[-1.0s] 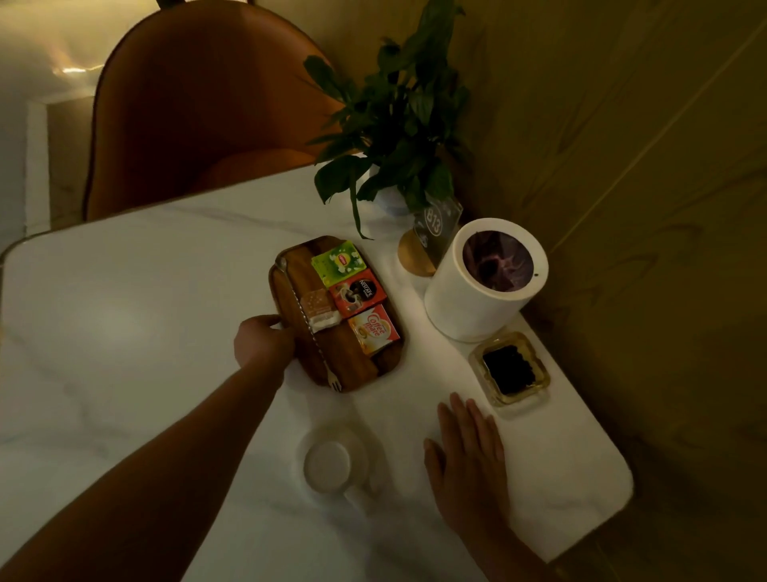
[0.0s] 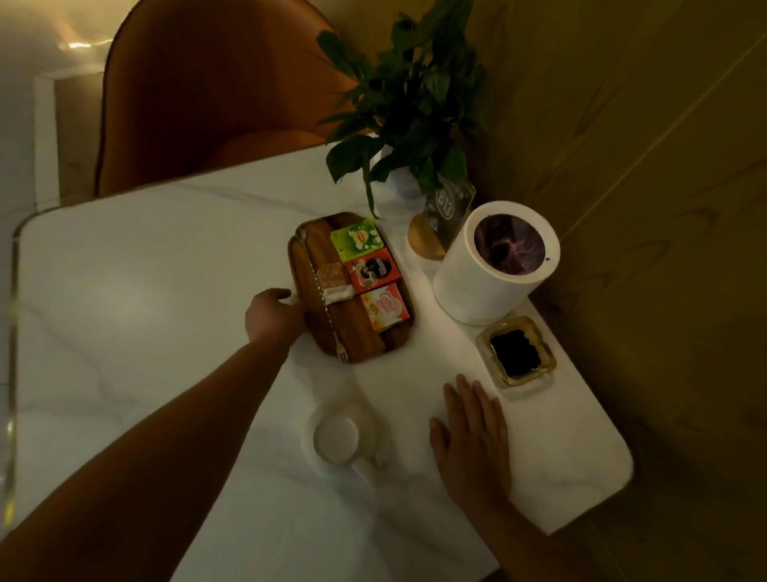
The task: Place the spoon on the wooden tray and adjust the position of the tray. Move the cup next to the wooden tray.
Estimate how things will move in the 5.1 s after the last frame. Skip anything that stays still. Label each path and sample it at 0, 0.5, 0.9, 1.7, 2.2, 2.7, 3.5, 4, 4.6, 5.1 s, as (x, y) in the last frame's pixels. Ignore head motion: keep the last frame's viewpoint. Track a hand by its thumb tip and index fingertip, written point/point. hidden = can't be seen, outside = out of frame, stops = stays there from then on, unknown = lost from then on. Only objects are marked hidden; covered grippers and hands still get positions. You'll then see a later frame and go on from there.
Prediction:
white ceramic cup: (343, 438) (343, 438) (343, 438) (305, 437) (205, 504) (208, 495) (231, 505) (290, 447) (369, 390) (388, 376)
left hand: (299, 308)/(288, 296) (234, 497)/(221, 453) (192, 569)/(160, 521) (200, 580)/(165, 533) (196, 570)/outside (182, 560)/(183, 574) (217, 565)/(213, 574) (267, 488)/(261, 515) (343, 418)/(333, 443) (360, 401)/(366, 403)
right hand: (438, 421)/(452, 388) (434, 420)/(447, 389) (368, 490)/(382, 467) (325, 477)/(317, 488) (216, 569)/(205, 566) (256, 557)/(245, 564) (392, 496)/(404, 455) stops

